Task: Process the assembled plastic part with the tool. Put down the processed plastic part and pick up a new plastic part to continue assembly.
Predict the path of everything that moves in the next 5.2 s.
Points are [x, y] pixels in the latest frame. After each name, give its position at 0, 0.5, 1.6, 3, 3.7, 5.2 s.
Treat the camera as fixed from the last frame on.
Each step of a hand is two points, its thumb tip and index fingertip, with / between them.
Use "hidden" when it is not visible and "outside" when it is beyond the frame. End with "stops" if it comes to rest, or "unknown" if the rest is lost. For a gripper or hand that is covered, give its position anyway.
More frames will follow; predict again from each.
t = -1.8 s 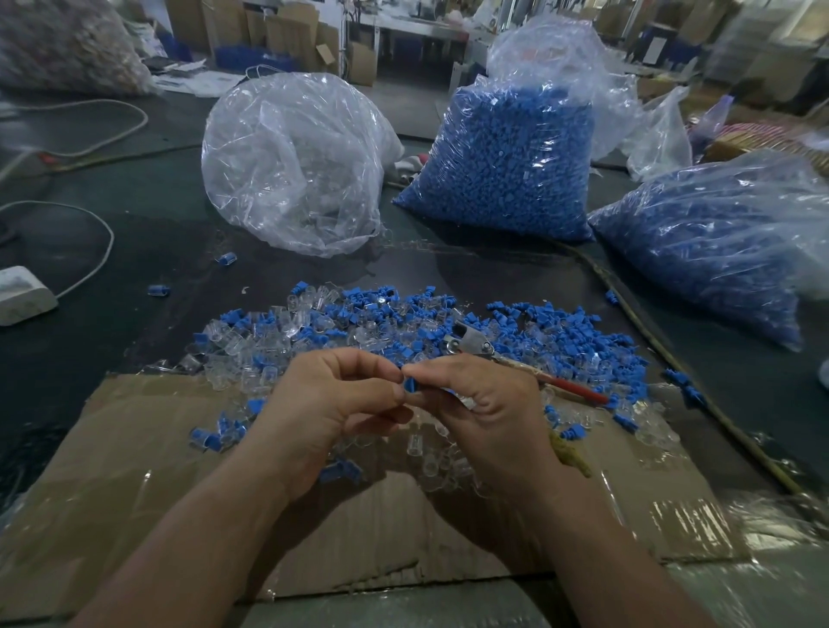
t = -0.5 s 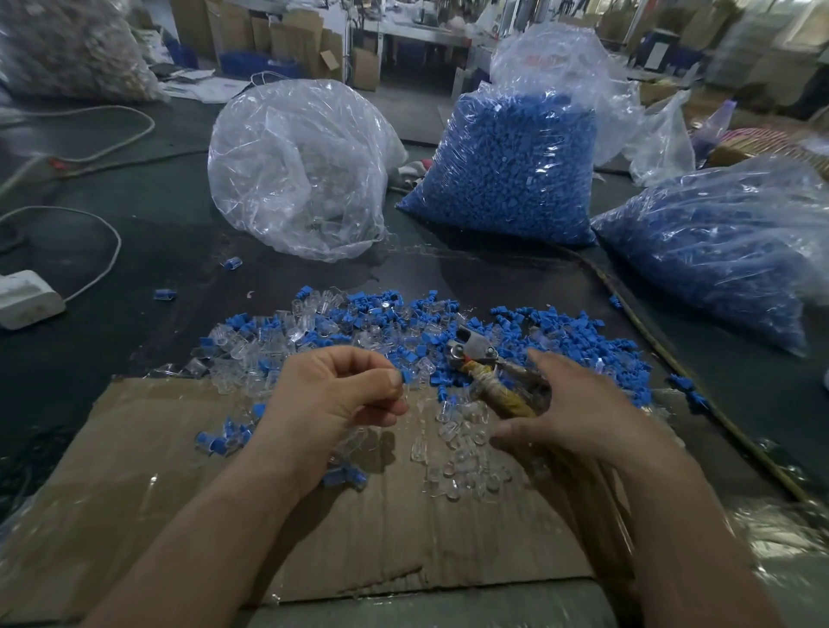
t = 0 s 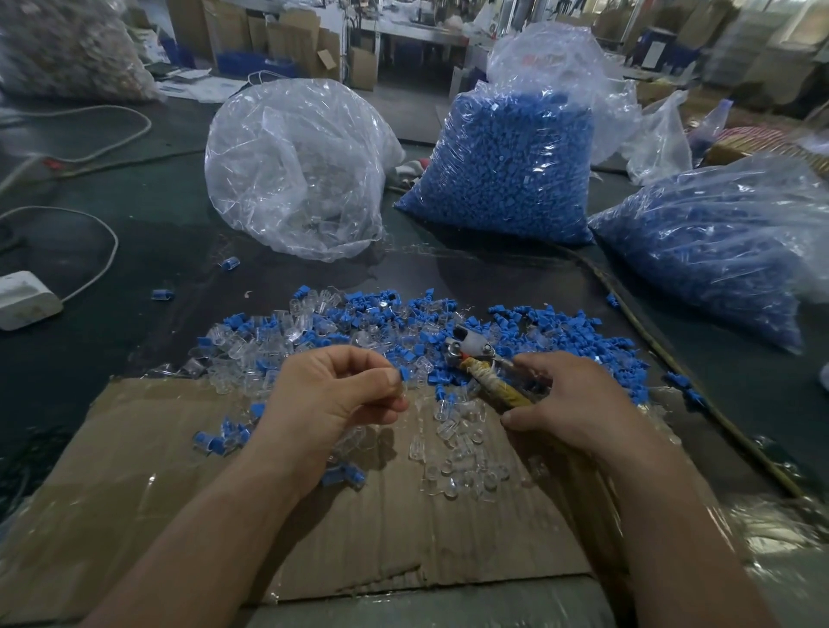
metal pliers with yellow and red handles: [500, 375] [501, 326] [453, 358] [450, 367] [477, 352] [488, 365]
small blue and clear plastic part: [402, 378] [397, 368] [384, 340] [383, 343] hidden hidden
left hand: [396, 384]/[394, 378] [392, 370]/[391, 365] [382, 347]/[381, 339] [386, 349]/[384, 344] [292, 321]/[308, 312] [385, 379]/[395, 362]
right hand: [495, 413]/[509, 344] [517, 377]/[516, 307] [446, 385]/[453, 301] [448, 399]/[452, 386] [467, 373]/[466, 333] [462, 380]/[499, 348]

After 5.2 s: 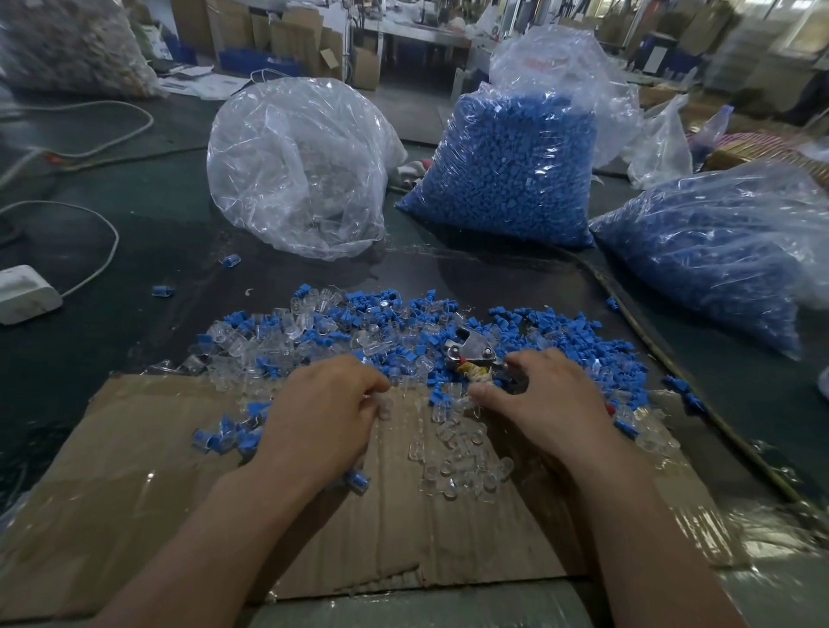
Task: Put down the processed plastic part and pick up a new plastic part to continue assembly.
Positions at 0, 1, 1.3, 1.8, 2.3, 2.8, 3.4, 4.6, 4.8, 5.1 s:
metal pliers with yellow and red handles: [490, 366] [563, 398] stops
small blue and clear plastic part: hidden hidden hidden [396, 375] [405, 369] [412, 378] [416, 378] [408, 385] stops
left hand: [385, 378]/[395, 362] [379, 370]/[391, 355] [381, 371]/[391, 331] [402, 383]/[403, 344] [405, 380]/[418, 349] [403, 393]/[416, 355] [414, 399]/[427, 354] [403, 401]/[409, 389] stops
right hand: [462, 381]/[500, 349] [412, 392]/[413, 382] [411, 394]/[419, 385] [430, 366]/[428, 373] [431, 361]/[425, 342] [416, 383]/[419, 384] [413, 395]/[416, 369] [401, 397]/[402, 344] [403, 395]/[406, 346] [408, 392]/[408, 347]

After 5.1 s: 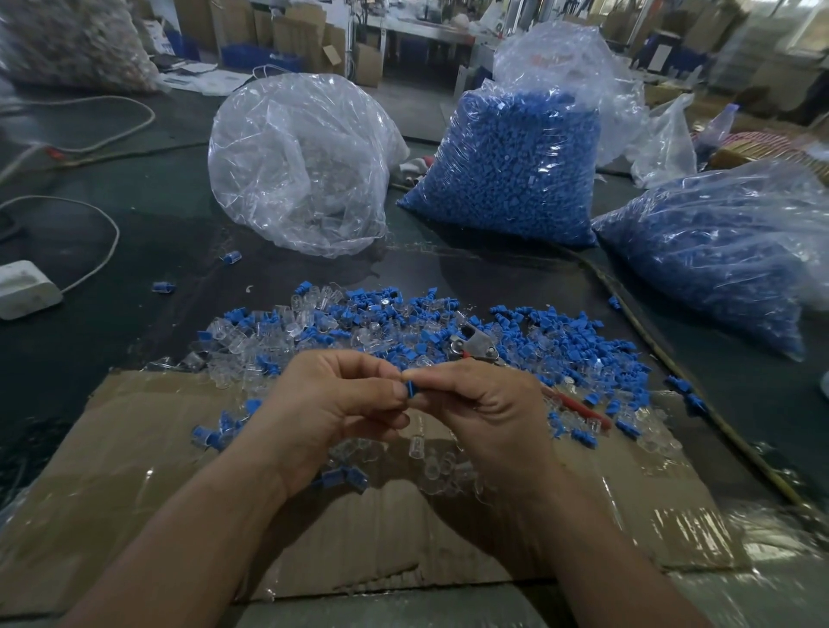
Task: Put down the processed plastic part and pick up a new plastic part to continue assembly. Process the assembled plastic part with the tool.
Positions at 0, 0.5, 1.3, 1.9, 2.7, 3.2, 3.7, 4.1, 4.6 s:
metal pliers with yellow and red handles: [547, 391] [547, 391] [500, 374] [504, 330] [473, 341] [453, 350] [440, 357] [436, 360] [436, 365]
small blue and clear plastic part: [409, 388] [410, 385] [410, 382] [406, 372] [391, 346] [386, 338] [376, 334] stops
left hand: [408, 405]/[411, 395] [406, 401]/[410, 395] [406, 396]/[410, 389] [400, 385]/[401, 378] [385, 362]/[386, 351] [387, 353]/[391, 338] [378, 345]/[374, 332] stops
right hand: [410, 391]/[410, 346] [423, 389]/[421, 337] [501, 416]/[521, 370] [531, 378]/[540, 317] [489, 371]/[491, 310] [462, 373]/[471, 308] [447, 388]/[448, 336] [434, 391]/[440, 340] [431, 397]/[445, 375]

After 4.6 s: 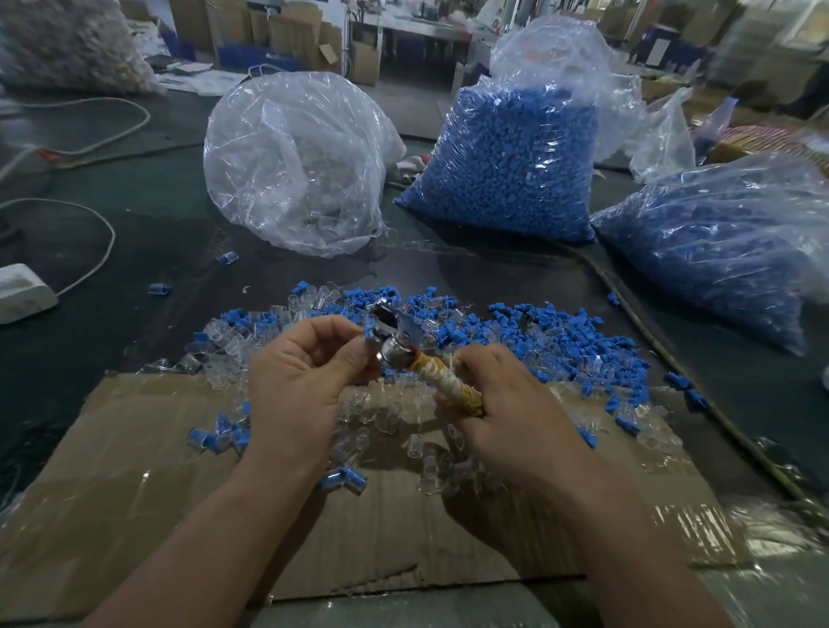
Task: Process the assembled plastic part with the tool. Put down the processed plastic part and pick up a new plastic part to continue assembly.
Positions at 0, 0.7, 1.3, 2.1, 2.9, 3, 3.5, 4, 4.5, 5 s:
metal pliers with yellow and red handles: [431, 364] [437, 359] [492, 358] [493, 371] [493, 365] [496, 374] stops
small blue and clear plastic part: [369, 334] [359, 321] hidden hidden hidden hidden hidden hidden hidden hidden
left hand: [375, 344]/[371, 333] [359, 332]/[356, 324] [350, 434]/[336, 428] [345, 357]/[340, 338] [396, 395]/[388, 341] [402, 408]/[404, 353] [380, 380]/[389, 339] [405, 399]/[404, 362] [400, 377]/[407, 353] [398, 415]/[409, 357]
right hand: [429, 396]/[442, 374] [438, 385]/[436, 354] [470, 387]/[508, 338] [475, 402]/[514, 343] [459, 360]/[469, 331] [432, 373]/[434, 346] [387, 417]/[382, 399] [401, 394]/[400, 394] [420, 374]/[408, 367] [403, 383]/[414, 395]

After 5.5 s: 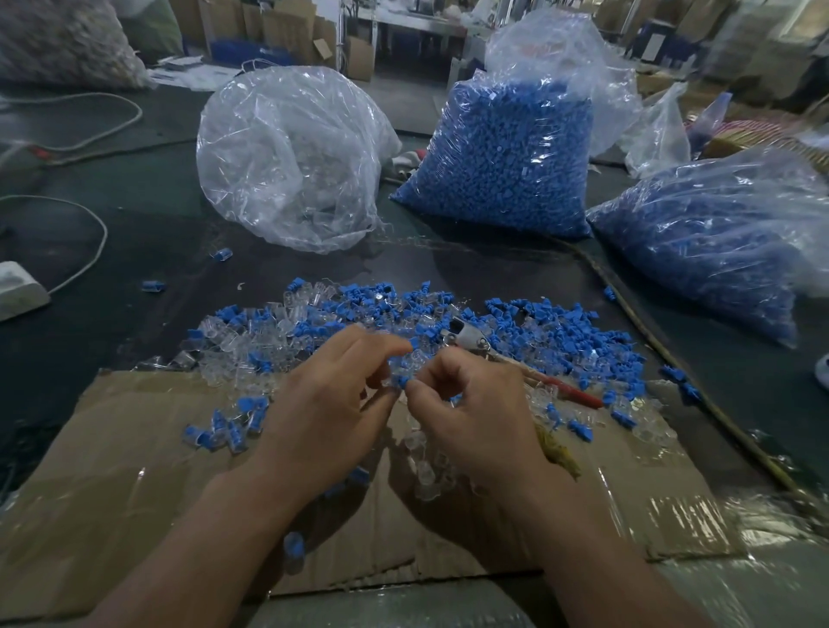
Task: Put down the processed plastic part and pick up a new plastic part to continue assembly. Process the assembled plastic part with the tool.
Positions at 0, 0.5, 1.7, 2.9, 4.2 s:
metal pliers with yellow and red handles: [518, 368] [518, 368] [518, 368] [518, 368] [494, 369]
small blue and clear plastic part: [399, 381] [396, 376] [400, 376] [400, 380] [388, 364]
left hand: [385, 410]/[401, 362] [397, 398]/[404, 346] [396, 385]/[397, 368] [395, 394]/[397, 386] [385, 377]/[383, 366]
right hand: [399, 382]/[410, 399] [389, 382]/[402, 390] [396, 388]/[391, 355] [402, 380]/[392, 361] [473, 415]/[504, 368]

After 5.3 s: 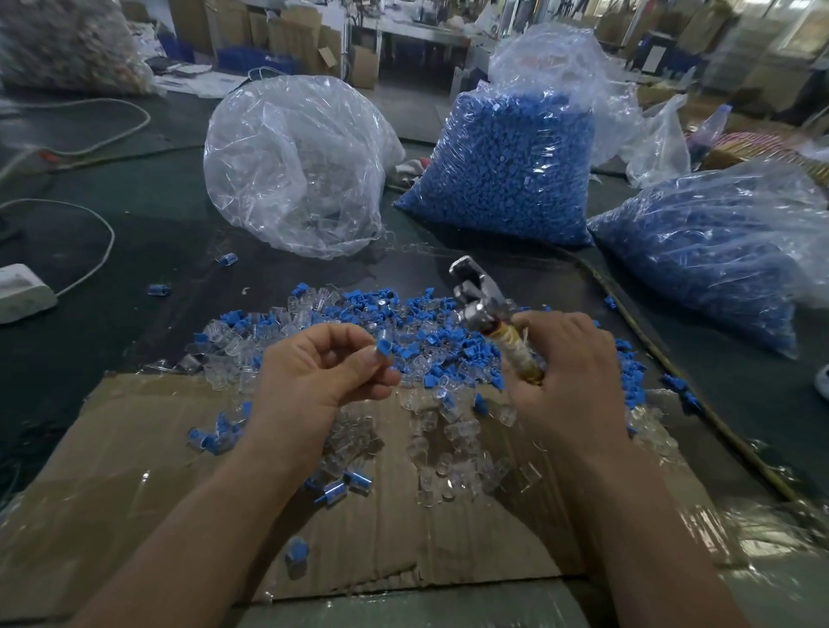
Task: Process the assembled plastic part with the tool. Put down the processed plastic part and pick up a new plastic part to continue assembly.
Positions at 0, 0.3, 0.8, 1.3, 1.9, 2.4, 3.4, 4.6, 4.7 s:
metal pliers with yellow and red handles: [504, 331] [474, 343] [442, 363] [442, 370] [442, 371] [479, 352] [486, 366] stops
left hand: [380, 361]/[380, 349] [378, 354]/[375, 342] [380, 347]/[374, 336] [386, 354]/[383, 344] [385, 352]/[383, 344] [366, 371]/[377, 368] [348, 357]/[338, 323] [397, 388]/[408, 364] [393, 387]/[414, 356]
right hand: [509, 362]/[504, 336] [471, 378]/[467, 333] [445, 395]/[438, 317] [444, 399]/[444, 372] [446, 404]/[443, 387] [466, 385]/[481, 337] [459, 386]/[496, 348] [459, 371]/[495, 337] [458, 363]/[487, 329]

